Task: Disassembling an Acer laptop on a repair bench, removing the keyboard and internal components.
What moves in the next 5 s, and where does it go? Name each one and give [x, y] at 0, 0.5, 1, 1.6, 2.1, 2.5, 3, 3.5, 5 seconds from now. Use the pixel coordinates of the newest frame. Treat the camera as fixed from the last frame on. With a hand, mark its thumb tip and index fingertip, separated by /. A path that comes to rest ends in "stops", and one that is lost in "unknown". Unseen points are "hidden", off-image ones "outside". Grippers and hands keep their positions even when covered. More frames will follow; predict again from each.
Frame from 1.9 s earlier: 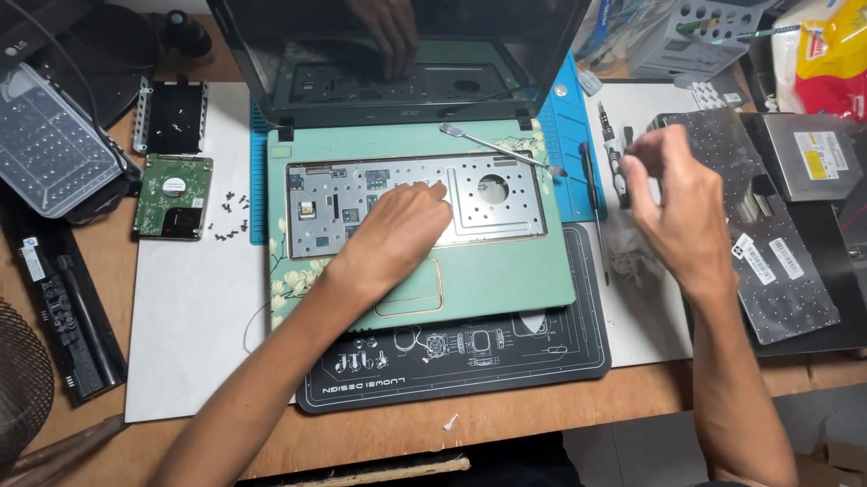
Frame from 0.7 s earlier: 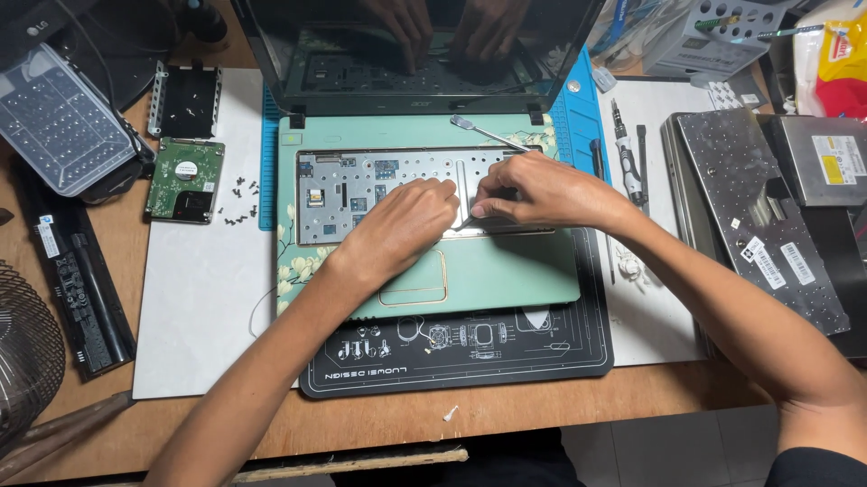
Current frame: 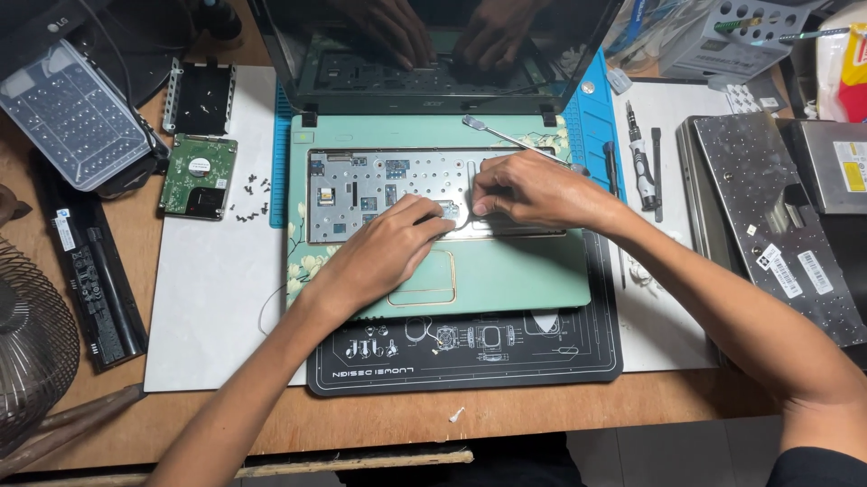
black tweezers: [473, 216] [475, 201] [380, 186] [356, 186] [344, 182] [340, 180] [343, 182] [337, 184] [339, 176]
left hand: [429, 240]/[444, 235] [336, 182]/[351, 176] [320, 200]/[319, 203] [321, 197]/[317, 206] [302, 194]/[311, 205] [297, 199]/[313, 205] [302, 194]/[318, 206] [306, 200]/[307, 207] [313, 217]/[316, 223]
right hand: [470, 206]/[480, 214] [491, 196]/[490, 203] [392, 179]/[391, 184] [360, 174]/[373, 181] [348, 170]/[362, 177] [346, 167]/[356, 173] [348, 171]/[355, 174] [344, 176]/[356, 176] [348, 167]/[359, 178]

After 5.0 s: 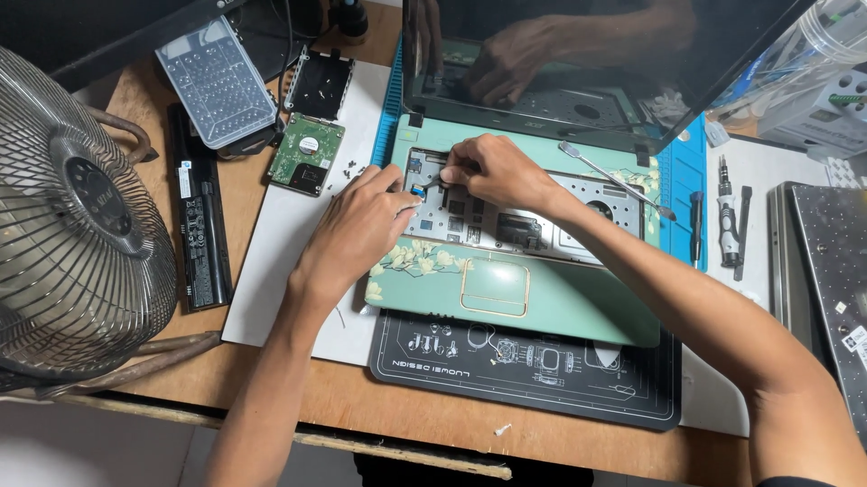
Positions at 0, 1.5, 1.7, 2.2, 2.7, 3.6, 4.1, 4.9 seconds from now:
mint green laptop top cover with flower print: [518, 227] [518, 227] [518, 227] [518, 227] [518, 227] [516, 230] [526, 222] [526, 211]
metal pry spudger: [616, 180] [616, 180] [616, 180] [618, 181] [636, 180] hidden hidden hidden
black tweezers: [438, 180] [725, 290] stops
left hand: [409, 213]/[408, 219] [472, 179]/[475, 175] [448, 174]/[455, 169] [467, 204]/[473, 202] [564, 243]/[566, 238] [638, 264]/[637, 230] [659, 248]/[653, 224] [662, 251]/[662, 220]
right hand: [447, 172]/[453, 185] [724, 266]/[749, 253] [718, 237]/[734, 231] [680, 223]/[674, 204] [667, 213]/[674, 203] [709, 278]/[663, 249] [686, 302]/[645, 265] [713, 278]/[643, 263]

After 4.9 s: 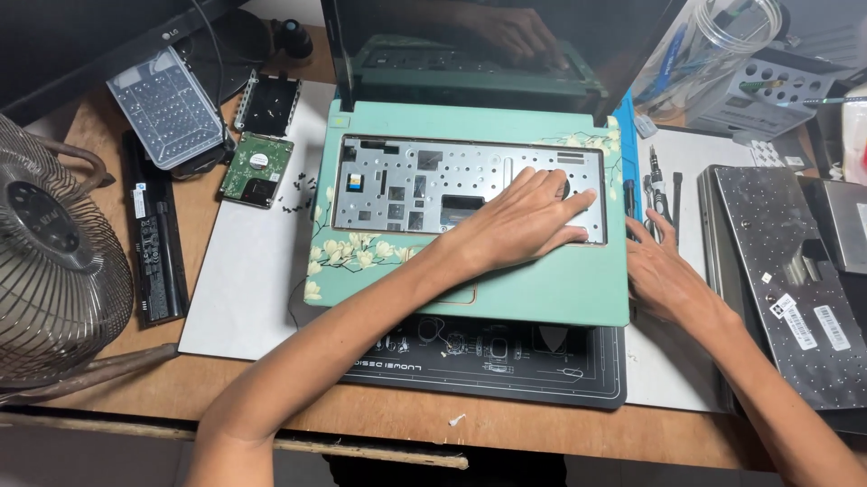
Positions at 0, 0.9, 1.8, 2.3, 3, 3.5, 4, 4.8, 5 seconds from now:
mint green laptop top cover with flower print: [470, 210] [670, 279] [791, 279] [776, 271] stops
black screwdriver with blue cap: [630, 206] [630, 206] [630, 206] [630, 206] [630, 206] [630, 206] [630, 206] [626, 196] [611, 168]
left hand: [584, 235]/[582, 206] [772, 351]/[823, 362] [762, 413]/[785, 379] [453, 200]/[466, 184] [334, 188]/[355, 162] [339, 187]/[359, 164] [345, 188]/[363, 165] [340, 168]/[359, 156] [344, 165]/[362, 153]
right hand: [649, 262]/[585, 252] [821, 247]/[822, 247] outside [683, 247]/[674, 228] [500, 234]/[488, 220] [504, 234]/[489, 219] [508, 237]/[497, 223] [627, 214]/[636, 203] [608, 174]/[620, 176]

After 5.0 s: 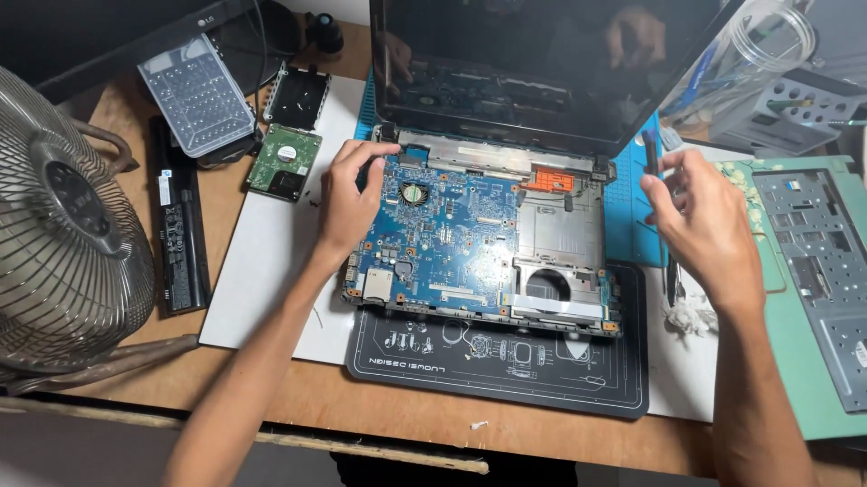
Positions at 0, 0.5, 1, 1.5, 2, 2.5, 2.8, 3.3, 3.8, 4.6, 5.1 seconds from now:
black screwdriver with blue cap: [654, 173] [427, 107] [394, 95] [392, 96] [382, 91] [383, 91] [383, 96] [380, 92] [402, 85] [498, 120] [577, 166]
left hand: [377, 160]/[397, 148] [368, 170]/[376, 134] [366, 170]/[373, 130] [369, 171]/[374, 130] [369, 167]/[379, 146] [370, 166]/[381, 155] [373, 166]/[382, 156] [375, 166]/[381, 155] [376, 168]/[380, 156] [440, 175]/[445, 160] [500, 276]/[507, 264]
right hand: [647, 180]/[657, 182] [431, 109]/[460, 57] [394, 98]/[415, 49] [371, 87]/[405, 46] [358, 79]/[388, 50] [368, 71]/[387, 43] [363, 83]/[388, 46] [379, 78]/[392, 51] [401, 72]/[427, 38] [503, 89]/[581, 37] [572, 178]/[583, 152]

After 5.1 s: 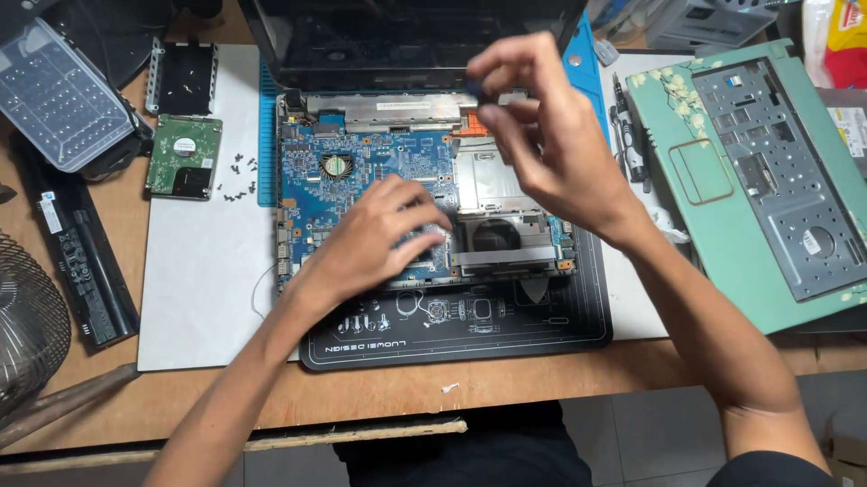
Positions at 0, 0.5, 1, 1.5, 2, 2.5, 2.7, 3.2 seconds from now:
blue motherboard: [363, 203] [363, 203] [363, 203] [363, 203] [373, 202] [374, 199] [368, 191] [364, 185]
black screwdriver with blue cap: [482, 101] [494, 241] [504, 242] [497, 172] [494, 153] [487, 145] [489, 139] [489, 128]
left hand: [441, 237]/[446, 222] [436, 249]/[470, 263] [442, 248]/[449, 238] [401, 250]/[398, 242] [418, 318]/[423, 300] [410, 319]/[420, 303] [411, 320]/[421, 302] [378, 275]/[353, 244]
right hand: [482, 116]/[484, 84] [500, 267]/[485, 249] [494, 271]/[484, 251] [468, 190]/[467, 188] [447, 172]/[455, 173] [445, 162]/[455, 167] [448, 154]/[459, 158] [452, 148]/[461, 150]

